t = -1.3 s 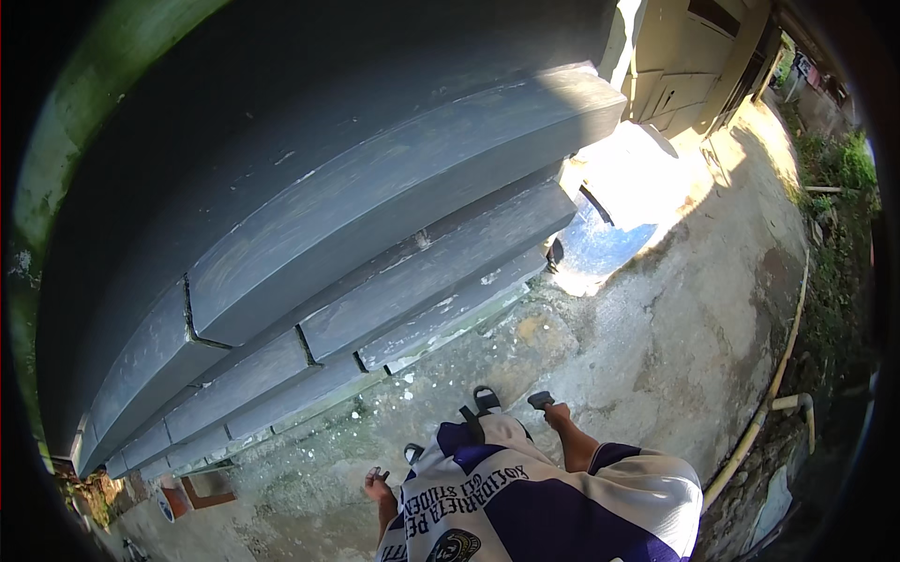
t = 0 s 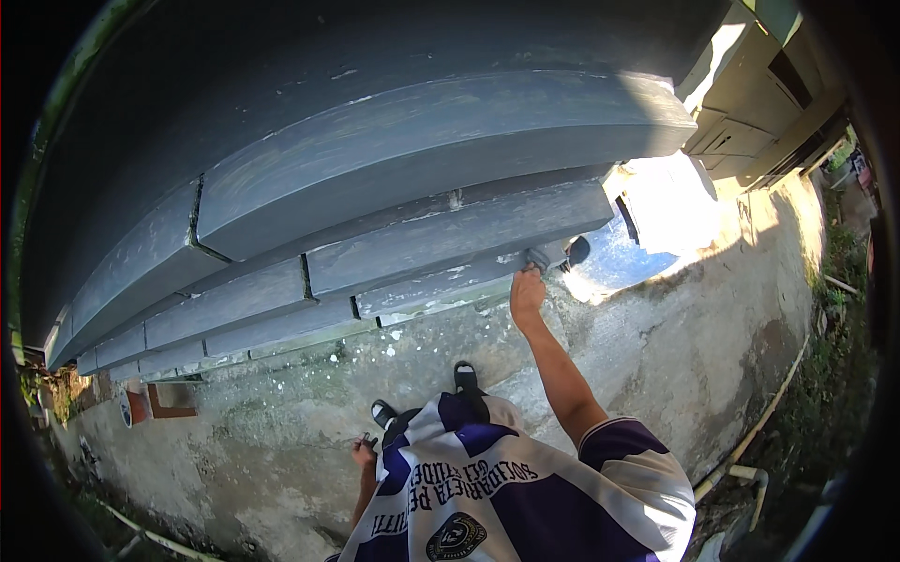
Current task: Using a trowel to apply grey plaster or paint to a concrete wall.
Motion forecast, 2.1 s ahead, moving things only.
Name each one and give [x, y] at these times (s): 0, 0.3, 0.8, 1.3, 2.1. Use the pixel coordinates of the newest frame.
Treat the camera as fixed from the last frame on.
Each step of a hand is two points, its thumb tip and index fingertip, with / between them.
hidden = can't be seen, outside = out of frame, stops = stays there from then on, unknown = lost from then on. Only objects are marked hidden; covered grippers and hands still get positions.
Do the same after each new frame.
paintbrush with grey bristles: [534, 261] [442, 284] [487, 281] [339, 407] [208, 453]
left hand: [362, 439]/[362, 434] [366, 438]/[366, 432] [365, 472]/[364, 469] [355, 512]/[358, 511] [340, 537]/[339, 534]
right hand: [518, 276]/[523, 275] [438, 305]/[440, 300] [502, 284]/[513, 283] [348, 408]/[359, 402] [200, 440]/[206, 440]

